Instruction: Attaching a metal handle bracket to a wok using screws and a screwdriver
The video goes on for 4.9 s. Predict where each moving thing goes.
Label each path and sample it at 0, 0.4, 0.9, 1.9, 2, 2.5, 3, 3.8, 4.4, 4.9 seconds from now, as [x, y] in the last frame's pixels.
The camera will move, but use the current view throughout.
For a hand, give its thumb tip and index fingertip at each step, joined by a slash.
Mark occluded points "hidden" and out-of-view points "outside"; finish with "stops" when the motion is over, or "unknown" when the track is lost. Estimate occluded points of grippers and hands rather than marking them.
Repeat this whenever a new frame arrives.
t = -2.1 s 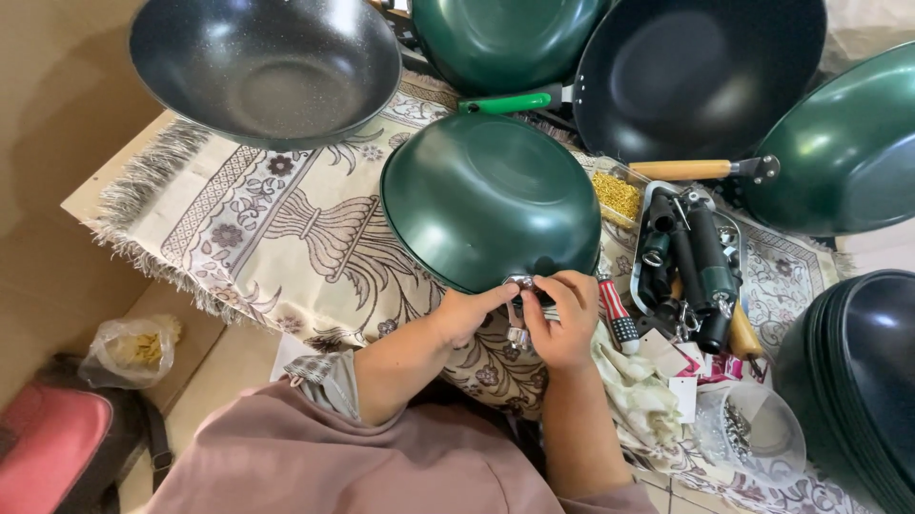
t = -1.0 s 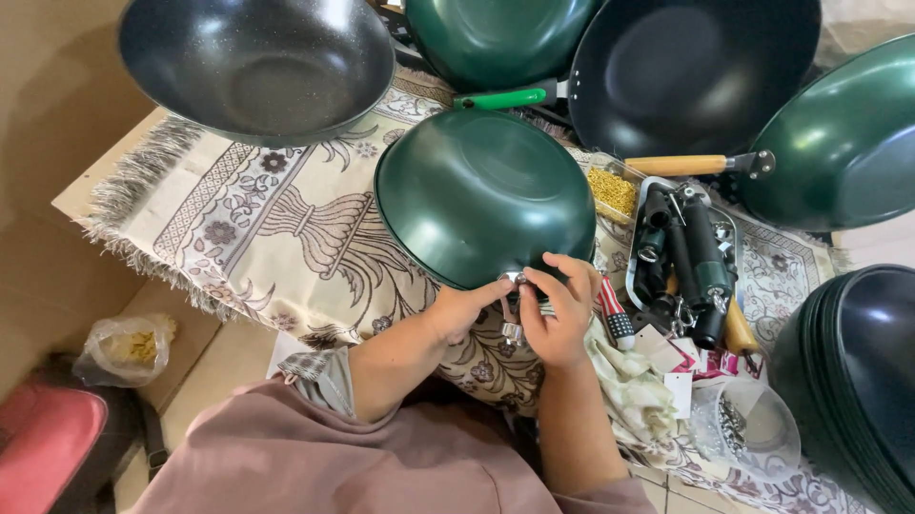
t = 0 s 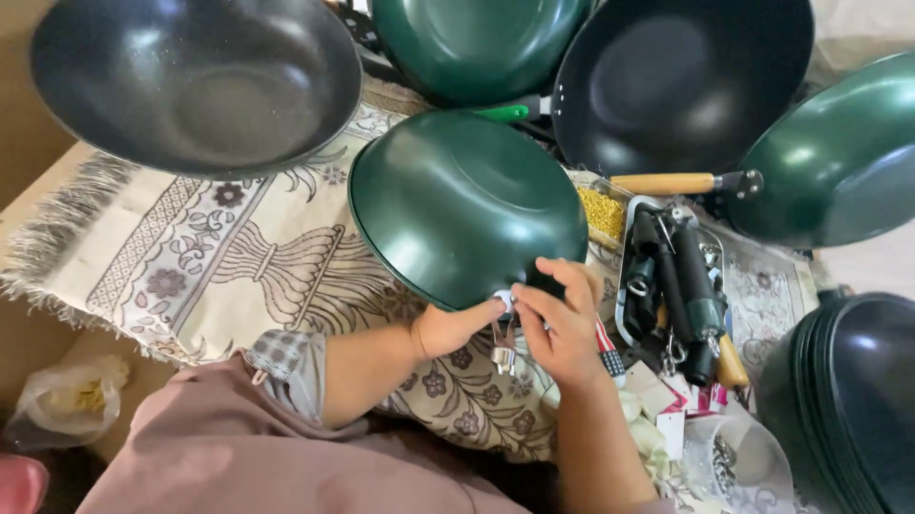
left hand: [508, 304]/[507, 269] [507, 304]/[505, 269] [526, 310]/[519, 271] [513, 315]/[511, 274] [511, 318]/[510, 275] [507, 319]/[509, 279] [505, 319]/[510, 280] [512, 314]/[512, 296] [506, 323]/[517, 297] [514, 315]/[513, 275]
right hand: [519, 300]/[515, 291] [519, 301]/[516, 295] [528, 308]/[521, 304] [530, 311]/[519, 305] [534, 310]/[519, 306] [524, 312]/[518, 304] [531, 306]/[523, 303] [522, 308]/[519, 315] [533, 315]/[520, 315] [530, 313]/[518, 308]

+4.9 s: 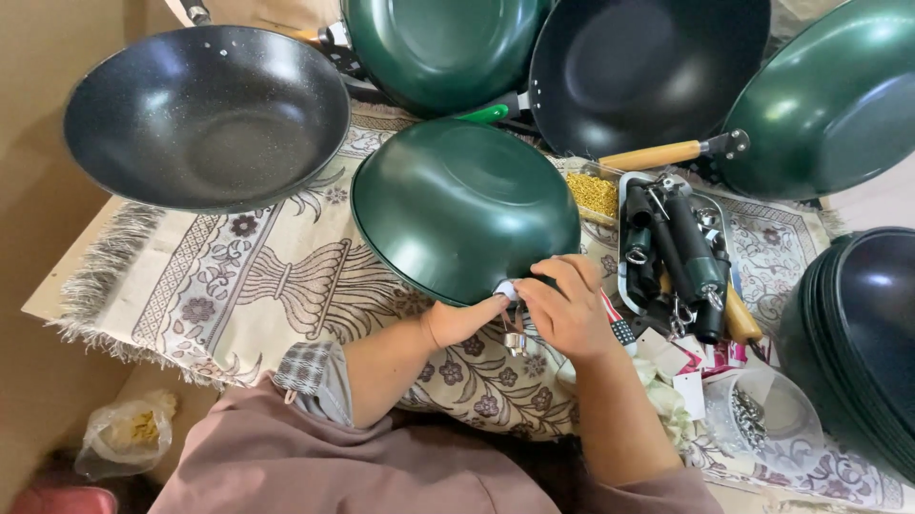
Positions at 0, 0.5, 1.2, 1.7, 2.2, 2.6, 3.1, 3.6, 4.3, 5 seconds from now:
dark green wok without a handle: [465, 211] [466, 209] [485, 218] [488, 214] [462, 209] [454, 209] [454, 210] [457, 212] [478, 214] [482, 222]
left hand: [515, 295]/[510, 259] [503, 287]/[499, 248] [500, 335]/[513, 306] [495, 301]/[517, 275] [509, 286]/[509, 280] [503, 279]/[511, 274] [506, 280]/[516, 276] [501, 279]/[496, 285] [500, 297]/[507, 295] [500, 307]/[512, 302]
right hand: [527, 288]/[516, 286] [520, 305]/[521, 266] [527, 292]/[538, 264] [535, 314]/[544, 265] [520, 294]/[518, 279] [516, 291]/[523, 277] [520, 287]/[523, 281] [520, 293]/[529, 274] [529, 311]/[547, 289] [761, 413]/[759, 409]

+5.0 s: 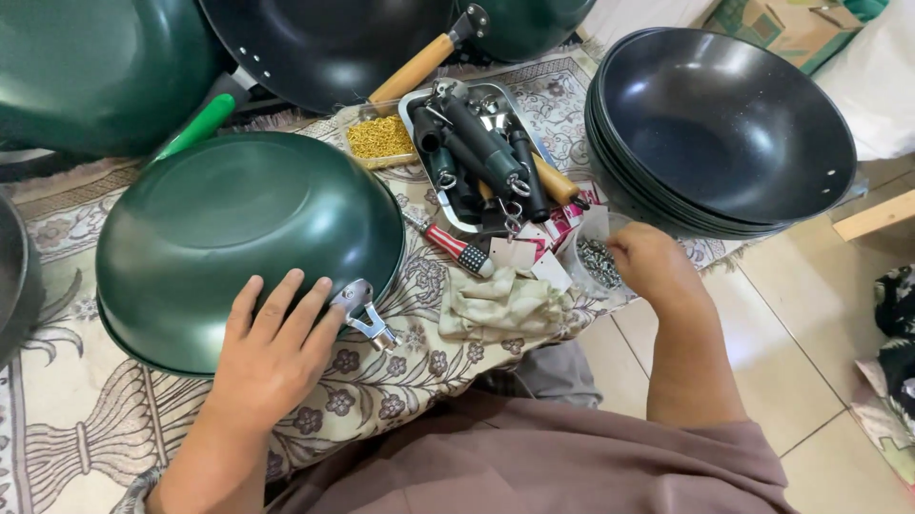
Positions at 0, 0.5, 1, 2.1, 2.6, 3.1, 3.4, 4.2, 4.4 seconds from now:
dark green wok without a handle: [250, 251] [246, 249] [238, 250] [238, 255] [234, 218] [269, 217] [265, 216] stops
silver metal handle bracket: [363, 313] [363, 313] [363, 313] [363, 313] [333, 254] [391, 255] [386, 254] [378, 261] [376, 263]
left hand: [332, 321]/[342, 309] [331, 318]/[340, 307] [325, 317]/[335, 307] [310, 319]/[308, 312] [286, 290]/[272, 258] [296, 290]/[287, 280] [288, 283]/[285, 277] [283, 280]/[280, 281] [281, 279]/[281, 281]
right hand: [614, 248]/[612, 246] [602, 254]/[599, 254] [594, 261]/[590, 257] [538, 276]/[543, 266] [364, 287]/[368, 260] [402, 221]/[391, 216] [396, 230]/[385, 224] [384, 234]/[376, 227] [381, 236]/[374, 229]

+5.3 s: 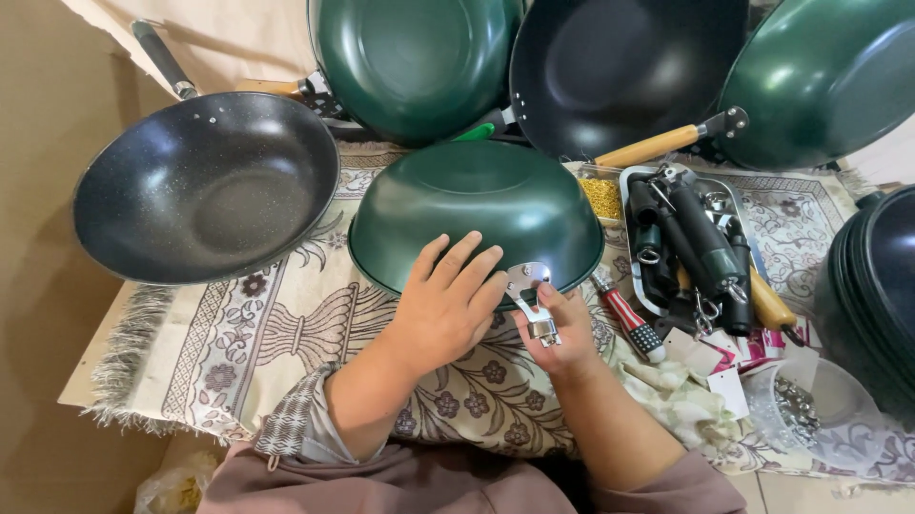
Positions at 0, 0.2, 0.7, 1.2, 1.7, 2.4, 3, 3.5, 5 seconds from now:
dark green wok without a handle: [475, 224] [476, 225] [479, 225] [477, 225] [479, 220] [481, 223] [489, 235] stops
silver metal handle bracket: [533, 298] [533, 298] [537, 296] [532, 298] [527, 296] [522, 296] [514, 305] stops
left hand: [496, 282]/[502, 278] [499, 282]/[508, 281] [508, 291]/[510, 291] [505, 284]/[504, 287] [498, 280]/[496, 284] [497, 278]/[494, 284] [489, 292]/[488, 297] [478, 301]/[481, 294] [487, 315]/[477, 290]
right hand: [548, 290]/[550, 282] [543, 289]/[546, 282] [540, 280]/[546, 275] [534, 286]/[536, 279] [535, 291]/[533, 280] [537, 284]/[520, 283] [727, 386]/[723, 363] [804, 411]/[772, 380] [797, 406]/[773, 390]

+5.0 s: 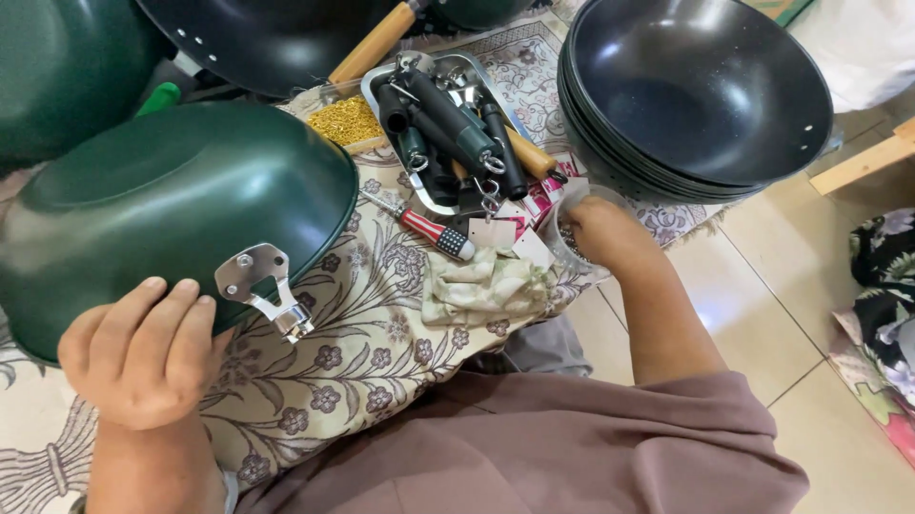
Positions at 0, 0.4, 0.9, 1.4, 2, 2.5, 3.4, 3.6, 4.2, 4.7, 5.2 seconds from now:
dark green wok without a handle: [174, 228] [168, 227] [102, 252] [82, 263] [131, 240] [134, 242] [136, 237] [136, 237] [110, 259] [111, 265] [138, 238]
left hand: [232, 327]/[208, 304] [221, 331]/[209, 307] [193, 305]/[184, 315] [184, 307]/[179, 315] [197, 325]/[199, 310] [205, 344]/[191, 315] [201, 334]/[192, 311] [203, 336]/[192, 313] [177, 330]/[184, 323] [171, 325]/[179, 323] [184, 334]/[190, 313]
right hand: [584, 228]/[567, 223] [556, 234]/[549, 231] [452, 298]/[446, 286] [335, 336]/[335, 320] [604, 221]/[594, 212] [591, 239]/[569, 227] [586, 237]/[577, 228] [588, 236]/[575, 227] [578, 239]/[574, 234] [584, 241]/[582, 240] [578, 241]/[571, 237]

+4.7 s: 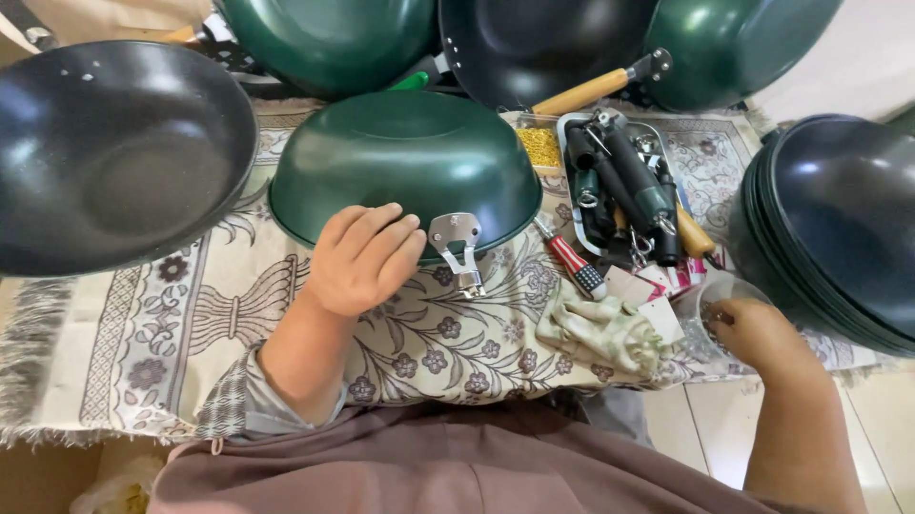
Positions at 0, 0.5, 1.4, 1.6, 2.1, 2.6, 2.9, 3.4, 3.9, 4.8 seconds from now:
dark green wok without a handle: [405, 176] [428, 164] [430, 170] [430, 167] [422, 165] [433, 168] [430, 165] [374, 185] [373, 185] [333, 165]
left hand: [417, 235]/[419, 236] [425, 244]/[427, 232] [414, 279]/[390, 252] [414, 269]/[387, 249] [400, 270]/[376, 249] [419, 275]/[398, 244] [423, 268]/[415, 240] [396, 231]/[401, 240] [403, 231]/[405, 241] [393, 235]/[401, 227]
right hand: [716, 326]/[712, 326] [712, 323]/[703, 318] [714, 341]/[706, 317] [700, 354]/[697, 323] [692, 332]/[690, 334] [696, 333]/[690, 330] [695, 319]/[689, 320] [711, 327]/[709, 332] [717, 323]/[712, 325] [425, 222]/[427, 230]

